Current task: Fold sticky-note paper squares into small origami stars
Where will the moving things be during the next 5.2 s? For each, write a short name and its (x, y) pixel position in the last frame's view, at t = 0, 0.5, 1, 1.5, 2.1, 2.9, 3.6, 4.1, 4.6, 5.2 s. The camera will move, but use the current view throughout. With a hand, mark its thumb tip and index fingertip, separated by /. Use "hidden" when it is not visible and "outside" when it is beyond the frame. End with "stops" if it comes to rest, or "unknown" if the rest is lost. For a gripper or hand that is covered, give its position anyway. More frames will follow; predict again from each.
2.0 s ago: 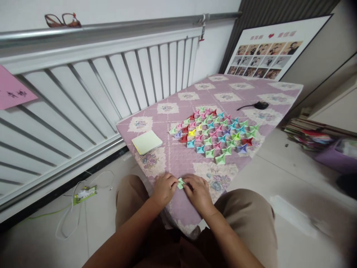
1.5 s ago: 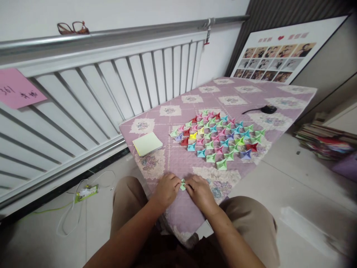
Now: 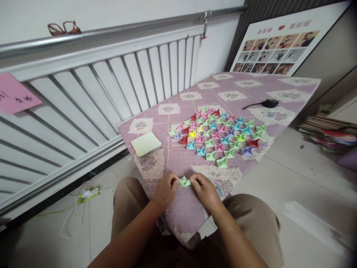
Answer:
light green origami star: (185, 182) (184, 179) (186, 182) (187, 183) (187, 183) (184, 184) (190, 184) (190, 183) (190, 181) (244, 165)
left hand: (176, 180)/(178, 182) (173, 181)/(175, 180) (178, 184)/(181, 178) (179, 182)/(181, 184) (180, 183)/(182, 183) (180, 185)/(182, 184) (180, 188)/(184, 183) (180, 186)/(185, 185) (181, 187)/(185, 187) (181, 187)/(184, 187)
right hand: (192, 178)/(190, 182) (194, 179)/(193, 182) (195, 181)/(194, 183) (197, 181)/(196, 184) (192, 183)/(191, 179) (187, 183)/(185, 182) (200, 183)/(199, 184) (186, 190)/(185, 189) (190, 190)/(189, 191) (243, 170)/(242, 170)

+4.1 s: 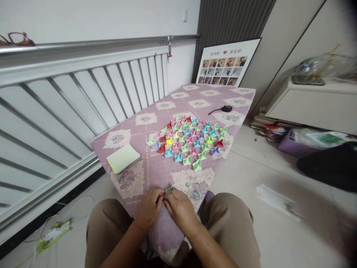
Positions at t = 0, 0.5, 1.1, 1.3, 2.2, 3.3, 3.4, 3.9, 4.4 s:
light green origami star: (169, 191) (169, 189) (212, 164) (212, 162) stops
left hand: (160, 197)/(165, 194) (161, 197)/(165, 196) (161, 198)/(165, 197) (161, 197)/(165, 197) (161, 198)/(164, 196) (160, 197)/(165, 196) (159, 197)/(165, 196) (130, 169)/(133, 163) (128, 163)/(127, 160)
right hand: (166, 200)/(165, 199) (170, 199)/(169, 200) (212, 169)/(211, 168) (213, 165)/(212, 165) (210, 164)/(210, 162) (176, 190)/(175, 191) (167, 195)/(165, 195) (163, 192)/(163, 193) (163, 191)/(163, 192)

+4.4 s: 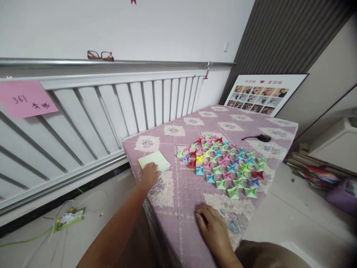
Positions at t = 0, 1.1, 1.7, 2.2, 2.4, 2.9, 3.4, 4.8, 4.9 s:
light green sticky-note sheet: (155, 161) (151, 157) (185, 208) (186, 214) (185, 211) stops
left hand: (159, 171)/(158, 168) (153, 165)/(153, 166) (179, 224)/(182, 226) (168, 222)/(168, 230) (167, 218)/(166, 225) (198, 249)/(194, 213) (196, 253)/(191, 213) stops
right hand: (198, 213)/(196, 214) (199, 214)/(197, 215) (201, 222)/(194, 213) (200, 224)/(198, 220) (198, 215)/(198, 210) (197, 214)/(198, 204) (198, 212)/(201, 199) (198, 212)/(199, 206) (198, 212)/(200, 206)

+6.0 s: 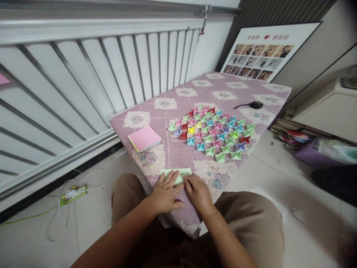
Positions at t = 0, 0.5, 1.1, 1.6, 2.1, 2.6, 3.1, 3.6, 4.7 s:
light green sticky-note sheet: (176, 176) (175, 177) (177, 177) (178, 177) (177, 177) (178, 177) (178, 177) (176, 181) (187, 183)
left hand: (184, 206)/(185, 183) (161, 206)/(166, 185) (157, 201)/(164, 186) (156, 203)/(164, 187) (164, 187)/(167, 183) (166, 187)/(168, 184) (167, 186)/(167, 185) (179, 205)/(178, 199) (178, 190)/(177, 194)
right hand: (186, 181)/(183, 179) (174, 183)/(179, 178) (199, 180)/(201, 171) (172, 190)/(168, 187) (178, 189)/(175, 185) (178, 190)/(175, 185) (179, 190)/(175, 185) (182, 190)/(178, 190) (196, 191)/(194, 191)

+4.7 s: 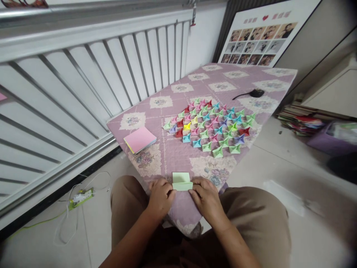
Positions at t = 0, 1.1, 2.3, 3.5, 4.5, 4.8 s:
left hand: (174, 190)/(173, 193) (176, 185)/(171, 191) (176, 186)/(171, 191) (183, 192)/(187, 189) (170, 199)/(177, 193) (171, 198)/(177, 193)
right hand: (191, 189)/(190, 189) (190, 184)/(194, 191) (189, 184)/(194, 191) (195, 186)/(192, 184) (193, 200)/(187, 193) (195, 200)/(189, 193)

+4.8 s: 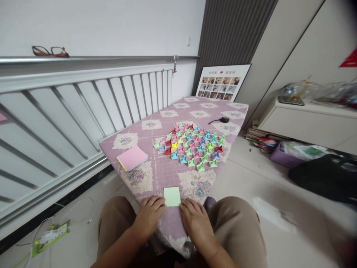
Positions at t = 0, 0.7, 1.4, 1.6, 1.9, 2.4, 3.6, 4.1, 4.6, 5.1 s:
left hand: (162, 212)/(167, 207) (173, 214)/(178, 202) (173, 216)/(180, 208) (172, 216)/(180, 206) (172, 215)/(180, 205) (178, 210)/(182, 206) (179, 204)/(181, 205) stops
right hand: (184, 211)/(178, 205) (189, 214)/(181, 208) (178, 207)/(176, 197) (179, 200)/(176, 190) (179, 191)/(176, 183) (187, 179)/(182, 175) (207, 171)/(204, 170) (204, 171)/(203, 172) stops

